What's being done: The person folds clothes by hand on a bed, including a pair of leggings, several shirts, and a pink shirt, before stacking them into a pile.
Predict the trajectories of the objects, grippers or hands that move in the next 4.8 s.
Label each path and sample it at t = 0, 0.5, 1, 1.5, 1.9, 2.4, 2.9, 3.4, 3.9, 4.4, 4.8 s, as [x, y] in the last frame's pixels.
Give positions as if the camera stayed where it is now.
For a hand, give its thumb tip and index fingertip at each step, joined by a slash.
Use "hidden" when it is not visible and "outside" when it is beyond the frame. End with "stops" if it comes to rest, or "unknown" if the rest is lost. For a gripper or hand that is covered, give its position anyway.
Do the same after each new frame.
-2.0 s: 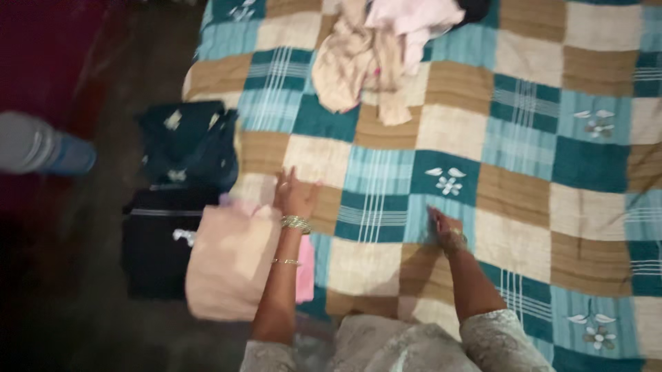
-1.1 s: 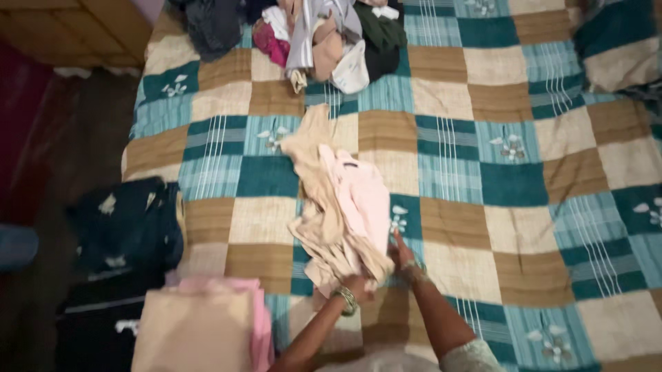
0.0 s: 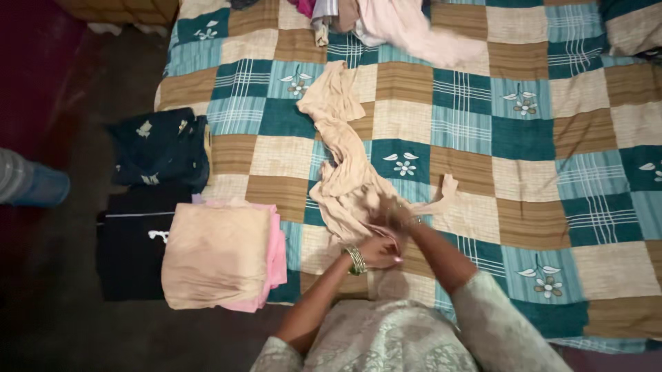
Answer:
beige tunic with pink flowers: [350, 176] [392, 197] [399, 214] [444, 192] [450, 186] [437, 189] [475, 28] [482, 160] [445, 204] [438, 185] [435, 184]
left hand: [393, 248]/[393, 241] [342, 183]/[332, 183] [348, 213]/[336, 217] [362, 176]/[372, 163] [385, 158]/[390, 152] [248, 97]/[256, 87] [248, 28]/[254, 25] [265, 181]/[272, 176] [277, 202]/[276, 204] [311, 184]/[292, 188] [306, 186]/[291, 193]
right hand: [377, 201]/[380, 193] [490, 235]/[489, 229] [452, 219]/[477, 210] [510, 182]/[525, 164] [497, 186]/[503, 179] [639, 182]/[642, 178] outside outside/[652, 233] [584, 289]/[595, 279] [562, 250]/[586, 250] [594, 256]/[605, 266]

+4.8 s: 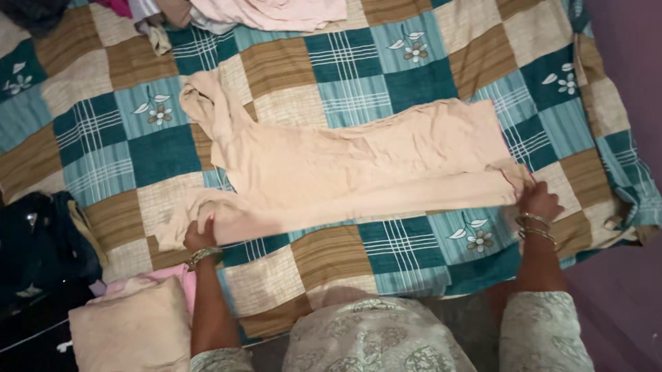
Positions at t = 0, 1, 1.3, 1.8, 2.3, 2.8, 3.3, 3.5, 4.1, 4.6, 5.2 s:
beige tunic with pink flowers: [341, 174] [349, 185] [337, 194] [348, 209] [346, 203] [331, 214] [339, 211] [352, 211] [353, 207] [357, 211] [361, 211]
left hand: [213, 211]/[202, 223] [247, 129]/[216, 127] [226, 151]/[211, 167] [222, 215]/[216, 213] [223, 201]/[228, 202] [251, 222]/[244, 218] [251, 223]/[243, 211] [247, 218]/[239, 211] [242, 193]/[237, 191] [206, 233]/[194, 237] [225, 225]/[232, 215]
right hand: [521, 178]/[533, 183] [445, 114]/[446, 96] [475, 132]/[477, 125] [481, 167]/[485, 164] [272, 184]/[267, 181] [248, 177]/[247, 170] [348, 198]/[366, 191] [370, 189]/[376, 188] [374, 175]/[379, 175] [288, 232]/[280, 217] [275, 210]/[269, 215]

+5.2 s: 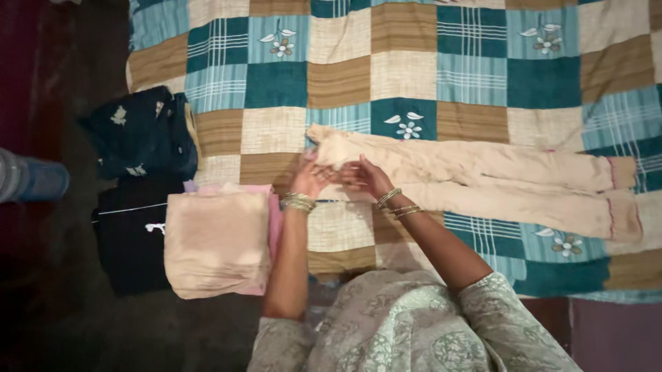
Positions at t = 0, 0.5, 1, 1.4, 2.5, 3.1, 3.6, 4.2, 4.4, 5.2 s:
beige tunic with pink flowers: [445, 181] [452, 178] [451, 173] [452, 175] [460, 173] [481, 175] [479, 173] [438, 165] [424, 164] [398, 160]
left hand: [312, 160]/[318, 155] [324, 167]/[314, 161] [300, 167]/[307, 172] [305, 167]/[308, 165] [400, 166]/[396, 143] [474, 179]/[468, 156] [472, 182]/[467, 159] [470, 170]/[463, 152] [468, 160]/[459, 145] [430, 152]/[451, 155]
right hand: [358, 161]/[348, 166] [402, 157]/[398, 152] [446, 170]/[451, 164] [436, 168]/[440, 174] [405, 183]/[402, 168] [616, 174]/[656, 180] [628, 179]/[635, 184] [495, 155]/[502, 147] [510, 165]/[518, 162] [457, 154]/[470, 130]

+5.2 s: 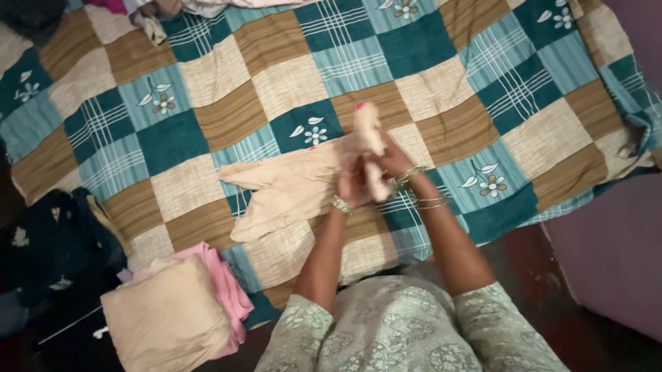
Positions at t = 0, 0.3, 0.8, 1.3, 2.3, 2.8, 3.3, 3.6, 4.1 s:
beige tunic with pink flowers: [316, 181] [317, 178] [305, 177] [258, 188] [255, 192] [268, 219] [137, 319] [161, 312] [171, 312]
left hand: [346, 158]/[368, 153] [308, 173]/[313, 169] [345, 213]/[323, 185] [255, 221]/[249, 222] [242, 223]/[236, 206] [258, 227]/[253, 218] [138, 355]/[135, 339] [155, 355]/[139, 370] [177, 282]/[144, 300]
right hand: [366, 157]/[372, 127] [353, 158]/[371, 134] [336, 164]/[351, 142] [286, 180]/[304, 166] [253, 240]/[246, 213] [306, 197]/[314, 184] [288, 215]/[291, 224] [288, 227]/[289, 229] [299, 192]/[303, 194]

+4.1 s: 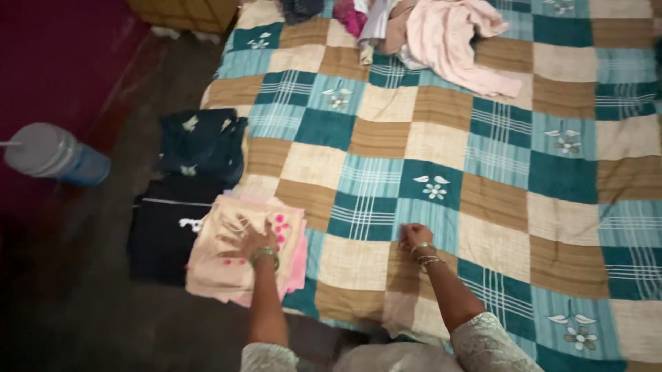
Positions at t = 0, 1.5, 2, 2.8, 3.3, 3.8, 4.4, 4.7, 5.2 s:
beige tunic with pink flowers: [246, 238] [286, 175] [231, 218] [233, 238] [236, 237] [228, 247] stops
left hand: [268, 220]/[237, 215] [276, 168]/[264, 172] [217, 250]/[212, 242] [212, 260]/[216, 260] [211, 226]/[201, 229] [225, 236]/[198, 231] [340, 158]/[324, 144] [415, 114]/[411, 92] [457, 63]/[439, 61]
right hand: [401, 220]/[400, 225] [303, 173]/[303, 172] [233, 268]/[216, 239] [263, 230]/[251, 216] [271, 232]/[254, 226] [255, 245]/[240, 237] [416, 188]/[432, 181] [422, 210]/[439, 199] [431, 203]/[447, 194]

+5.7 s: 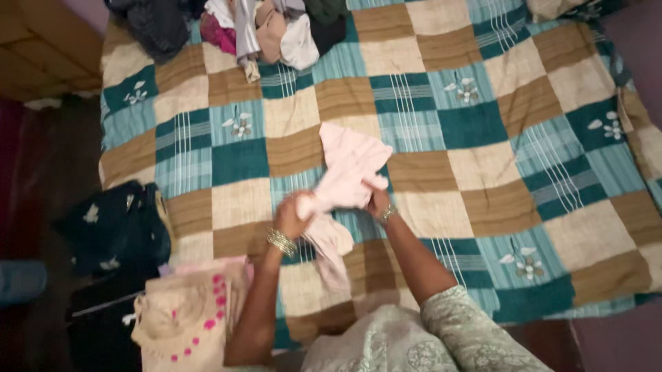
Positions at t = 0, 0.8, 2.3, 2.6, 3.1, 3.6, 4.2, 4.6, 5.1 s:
light pink T-shirt: [344, 181] [404, 162] [403, 192] [400, 198] [392, 186] [397, 190] [398, 197] [391, 203] [396, 205]
left hand: [315, 212]/[311, 196] [286, 213]/[284, 212] [281, 256]/[286, 243] [279, 239]/[284, 233] [300, 215]/[289, 229] [297, 214]/[289, 217] [303, 197]/[293, 198] [318, 166]/[323, 148] [313, 162]/[316, 158]
right hand: [363, 177]/[360, 172] [535, 208]/[529, 194] [535, 230]/[536, 228] [533, 256]/[522, 240] [503, 211]/[510, 217] [522, 223]/[531, 228] [489, 216]/[487, 206] [456, 142]/[458, 132] [475, 130]/[476, 131]

